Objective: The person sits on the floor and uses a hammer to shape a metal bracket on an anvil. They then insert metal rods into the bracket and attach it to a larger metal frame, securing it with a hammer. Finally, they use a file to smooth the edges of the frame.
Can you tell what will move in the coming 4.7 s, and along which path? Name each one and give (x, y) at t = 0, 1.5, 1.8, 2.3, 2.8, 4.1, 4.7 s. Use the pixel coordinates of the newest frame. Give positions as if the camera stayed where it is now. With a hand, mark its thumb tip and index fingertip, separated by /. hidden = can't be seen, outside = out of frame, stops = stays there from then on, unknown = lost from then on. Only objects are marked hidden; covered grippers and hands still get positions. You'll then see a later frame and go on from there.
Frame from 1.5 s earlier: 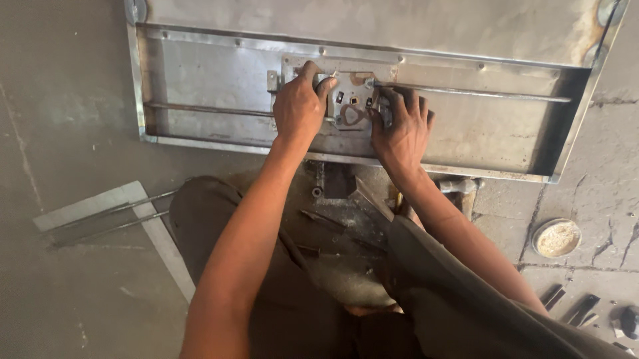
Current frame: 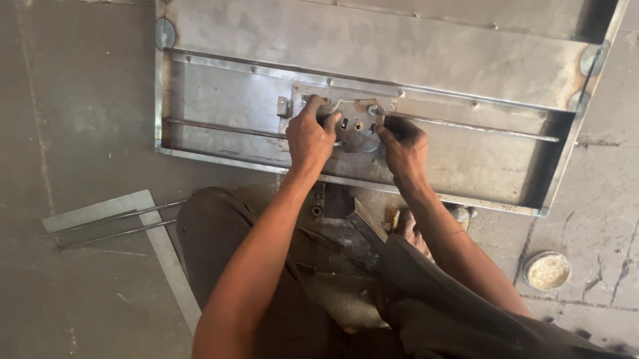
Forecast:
ball-peen hammer with wooden handle: (460, 221) (460, 221) (481, 235) (452, 142) (440, 151) (489, 178) (489, 178)
rotating lock cam plate: (358, 127) (373, 122) (373, 120) (374, 114) (372, 117) (377, 67) (411, 122)
left hand: (341, 114)/(326, 106) (373, 158)/(371, 98) (371, 154)/(375, 89) (378, 146)/(370, 82) (377, 150)/(368, 88) (375, 102)/(364, 55) (452, 169)/(449, 161)
right hand: (380, 128)/(384, 120) (381, 243)/(385, 223) (471, 259)/(496, 246) (454, 172)/(467, 140) (446, 163)/(445, 137) outside (621, 280)/(628, 273)

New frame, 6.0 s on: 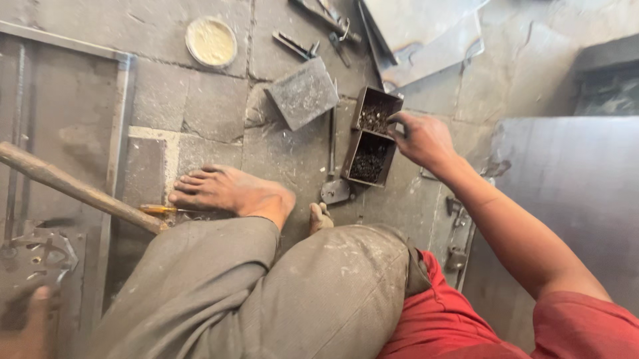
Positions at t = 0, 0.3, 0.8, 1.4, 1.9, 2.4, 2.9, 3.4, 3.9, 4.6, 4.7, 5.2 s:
rotating lock cam plate: (42, 257) (42, 257) (42, 257) (42, 257) (42, 257) (42, 257) (42, 257) (42, 257) (42, 257) (42, 257) (42, 257) (96, 238)
steel locking rod: (66, 350) (66, 350) (66, 350) (66, 350) (66, 350) (66, 350) (66, 350) (66, 350) (66, 350) (66, 350) (66, 350) (95, 340)
steel locking rod: (19, 130) (19, 130) (19, 130) (19, 130) (19, 130) (19, 130) (19, 130) (19, 130) (19, 130) (19, 130) (19, 130) (93, 138)
small metal plate with holes: hidden hidden hidden hidden hidden (124, 204) (125, 228) (126, 223) (123, 223) (122, 226) stops
two-compartment metal rivet box: (372, 138) (385, 130) (386, 143) (386, 143) (386, 143) hidden hidden hidden hidden hidden hidden hidden
left hand: (70, 282)/(62, 280) (100, 253)/(92, 254) (107, 266)/(86, 273) (96, 274)/(86, 280) (104, 269)/(93, 276) (156, 211)/(110, 210) (150, 233)/(116, 224) (155, 230)/(122, 217) (151, 229)/(115, 220) (144, 228)/(122, 224) (142, 227)/(119, 224) (137, 298)/(127, 302)
right hand: (388, 129)/(390, 121) (369, 132)/(368, 108) (342, 85)/(337, 80) (351, 17)/(352, 12) outside (134, 198)/(146, 193) (141, 221)/(113, 216) (135, 222)/(109, 215) (138, 218)/(108, 209) (130, 218)/(118, 212) (131, 216)/(120, 210) (118, 174)/(125, 162)

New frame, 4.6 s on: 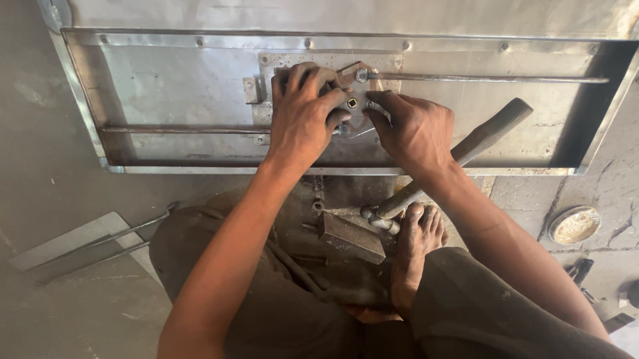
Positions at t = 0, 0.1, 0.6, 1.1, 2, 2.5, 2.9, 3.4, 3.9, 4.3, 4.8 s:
rotating lock cam plate: (352, 103) (352, 103) (345, 95) (345, 101) (373, 117) (372, 115) (372, 118) (369, 119) (373, 118) (368, 112) (370, 110)
steel locking rod: (486, 79) (486, 79) (487, 68) (525, 106) stops
small metal plate with holes: (353, 104) (354, 100) (347, 99) (347, 99) (373, 118) (372, 117) (372, 118) (370, 120) (377, 118) (368, 116) (375, 112)
left hand: (349, 117)/(350, 92) (350, 115)/(349, 90) (265, 133)/(254, 121) (270, 142)/(264, 130) (363, 121)/(355, 114) (364, 119)/(350, 117) (359, 121)/(355, 118) (322, 113)/(325, 89) (321, 107)/(319, 89) (319, 102)/(316, 83) (321, 98)/(321, 81)
right hand: (366, 111)/(371, 95) (367, 109)/(372, 93) (412, 72)/(428, 75) (411, 98)/(402, 88) (394, 127)/(393, 114) (381, 136)/(404, 107) (386, 145)/(398, 145) (355, 132)/(362, 126) (348, 125)/(372, 113) (362, 132)/(369, 101) (370, 116)/(370, 97)

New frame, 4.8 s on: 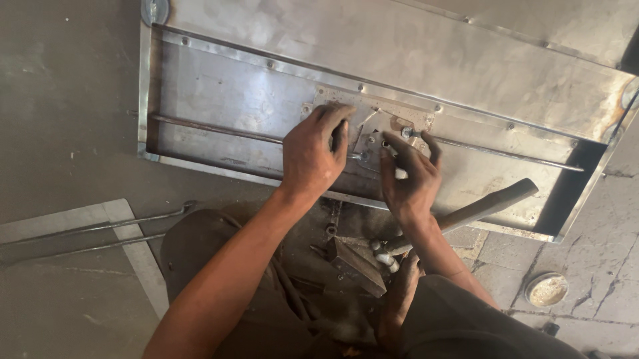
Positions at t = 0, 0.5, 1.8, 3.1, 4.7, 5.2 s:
rotating lock cam plate: (384, 141) (386, 141) (390, 142) (396, 139) (360, 127) (355, 139)
small metal plate with holes: (384, 144) (380, 143) (360, 146) stops
left hand: (347, 123)/(352, 108) (371, 145)/(371, 128) (387, 153)/(389, 109) (383, 149)/(395, 109) (344, 122)/(361, 104) (342, 150)/(350, 117)
right hand: (381, 146)/(385, 130) (408, 161)/(415, 145) (406, 162)/(422, 132) (403, 152)/(410, 137) (368, 140)/(375, 123) (352, 167)/(358, 145)

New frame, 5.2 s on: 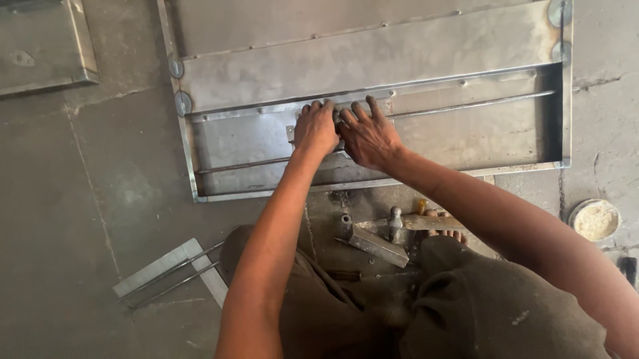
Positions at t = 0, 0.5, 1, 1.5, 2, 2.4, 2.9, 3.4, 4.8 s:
rotating lock cam plate: (341, 125) (333, 142) (332, 139) (325, 128) (314, 135) (298, 120) (296, 119) (301, 117) (304, 108)
steel locking rod: (265, 163) (265, 163) (265, 163) (265, 163) (248, 170) (238, 173) (234, 170) (231, 160) (182, 149)
steel locking rod: (459, 107) (459, 107) (459, 107) (459, 107) (444, 106) (422, 91) (416, 89) (422, 98) (403, 85)
left hand: (334, 137)/(331, 108) (329, 125)/(334, 111) (330, 122)/(336, 117) (327, 111)/(330, 105) (263, 170)/(251, 166) (260, 176)/(249, 174) (255, 177)/(245, 171) (251, 171)/(244, 163) (311, 99)/(306, 98)
right hand: (345, 144)/(343, 126) (345, 143)/(346, 133) (346, 139)/(353, 133) (341, 129)/(349, 125) (405, 115)/(406, 113) (380, 104)/(385, 105) (378, 105)/(383, 102) (392, 108)/(392, 105) (330, 103)/(339, 98)

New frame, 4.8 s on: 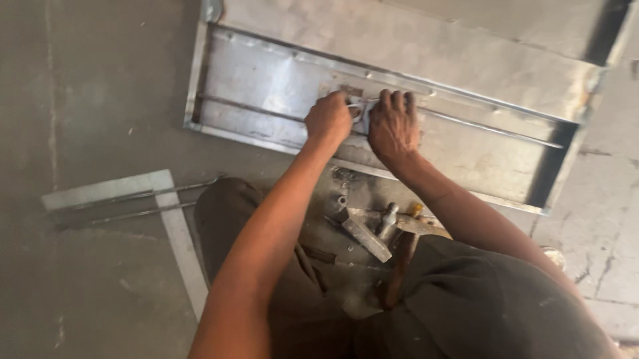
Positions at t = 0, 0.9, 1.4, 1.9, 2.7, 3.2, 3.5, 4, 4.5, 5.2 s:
rotating lock cam plate: (365, 117) (362, 127) (343, 175) (338, 185) (345, 180) (347, 165) stops
steel locking rod: (272, 114) (272, 114) (237, 188) (226, 214) (233, 212) (198, 191) hidden hidden hidden hidden
steel locking rod: (479, 127) (479, 127) (434, 169) (431, 175) (434, 169) (430, 148) stops
small metal plate with holes: hidden (364, 128) (346, 171) (346, 171) (346, 171) (346, 171) (346, 171) (346, 171) (346, 171) (268, 131)
left hand: (348, 108)/(342, 106) (338, 119)/(325, 111) (243, 198)/(237, 188) (225, 220)/(221, 215) (238, 218)/(226, 208) (118, 150)/(111, 155) unknown
right hand: (371, 119)/(379, 117) (382, 131)/(388, 121) (395, 166)/(395, 162) (394, 181)/(395, 178) (394, 179)/(391, 171) (384, 222)/(390, 213) (348, 208)/(346, 200) (522, 290)/(534, 280) (517, 290)/(513, 282) (500, 292)/(510, 293)

